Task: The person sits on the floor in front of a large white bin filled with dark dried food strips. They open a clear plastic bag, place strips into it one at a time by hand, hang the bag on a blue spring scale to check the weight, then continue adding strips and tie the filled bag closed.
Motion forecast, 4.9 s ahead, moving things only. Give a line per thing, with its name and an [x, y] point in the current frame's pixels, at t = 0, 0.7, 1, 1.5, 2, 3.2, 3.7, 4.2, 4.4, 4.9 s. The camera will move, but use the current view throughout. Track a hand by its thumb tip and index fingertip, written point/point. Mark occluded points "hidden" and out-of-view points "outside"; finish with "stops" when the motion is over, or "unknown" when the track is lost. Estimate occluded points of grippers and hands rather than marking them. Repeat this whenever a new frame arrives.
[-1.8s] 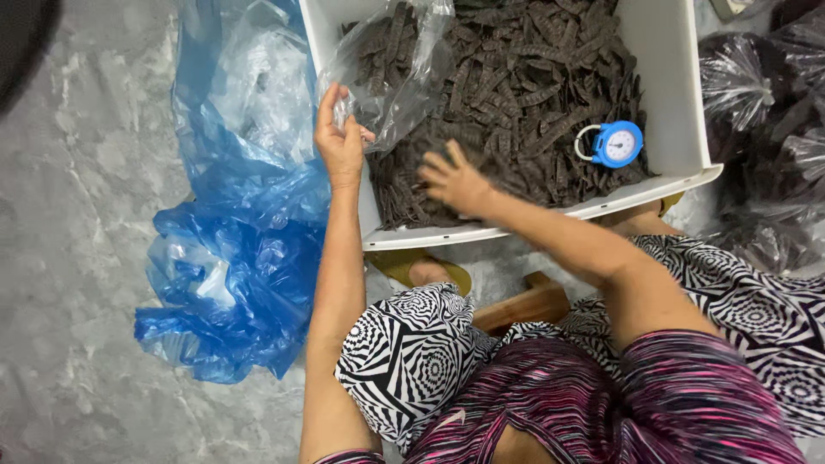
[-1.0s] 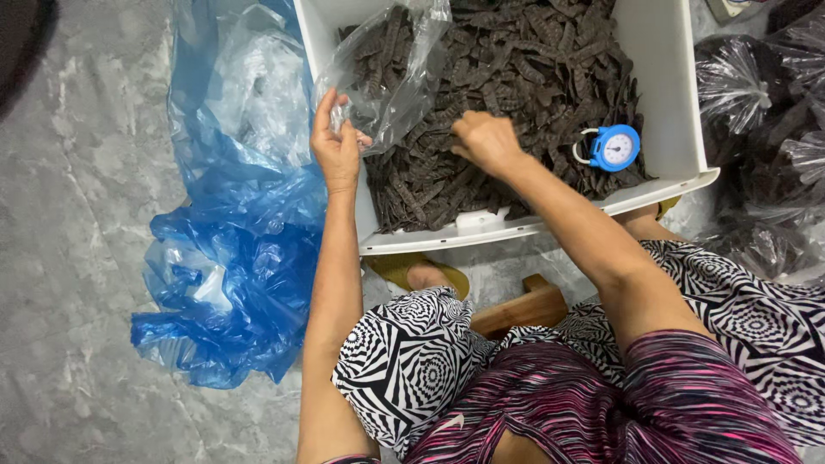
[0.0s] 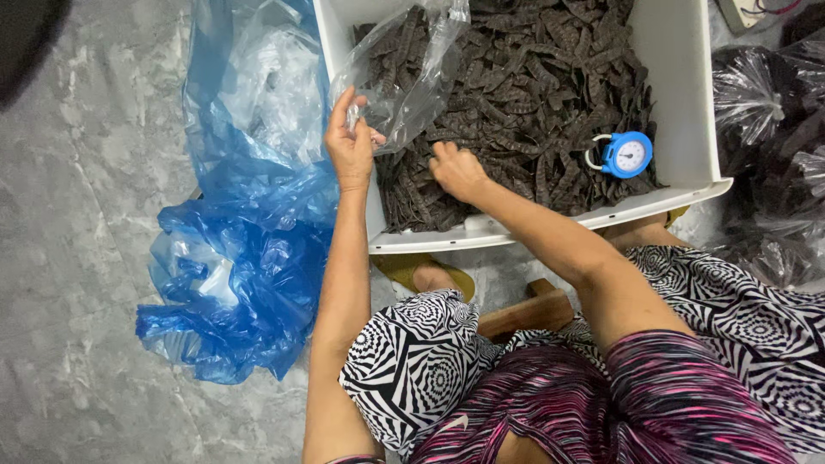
handful of dark dried strips: hidden hidden [487, 100] [492, 104] [411, 63] hidden hidden hidden hidden hidden
right hand: [438, 171]/[440, 164] [465, 148]/[465, 143] [488, 120]/[502, 104] [491, 125]/[505, 119] [399, 51]/[398, 66] [453, 159]/[448, 133] [469, 143]/[472, 126] [471, 135]/[475, 125] [483, 128]/[481, 110] [484, 137]/[485, 127]

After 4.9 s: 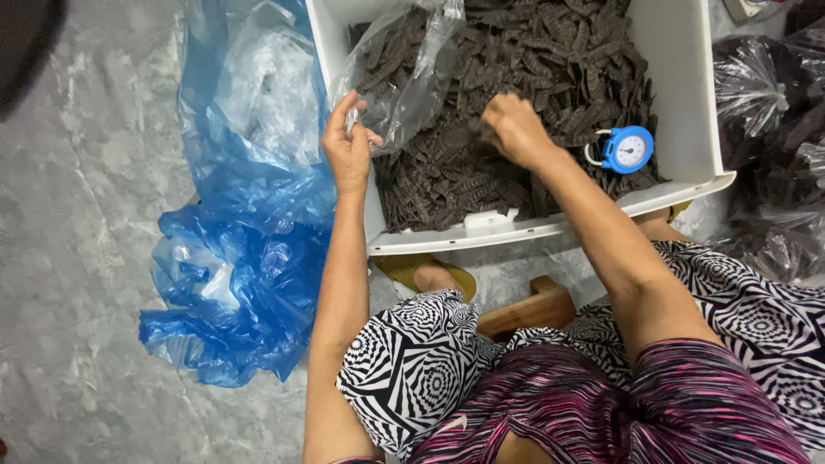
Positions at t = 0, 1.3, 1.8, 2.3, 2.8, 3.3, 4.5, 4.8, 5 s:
handful of dark dried strips: [489, 130] [431, 102] [399, 63] hidden hidden hidden hidden hidden hidden
handful of dark dried strips: hidden hidden hidden hidden hidden [506, 107] [488, 94] [413, 86] [385, 66]
right hand: [484, 134]/[485, 124] [417, 111]/[418, 114] [431, 80]/[428, 82] [499, 158]/[493, 148] [454, 181]/[437, 165] [509, 122]/[513, 110] [479, 119]/[475, 123] [407, 91]/[402, 100] [402, 68]/[405, 61]

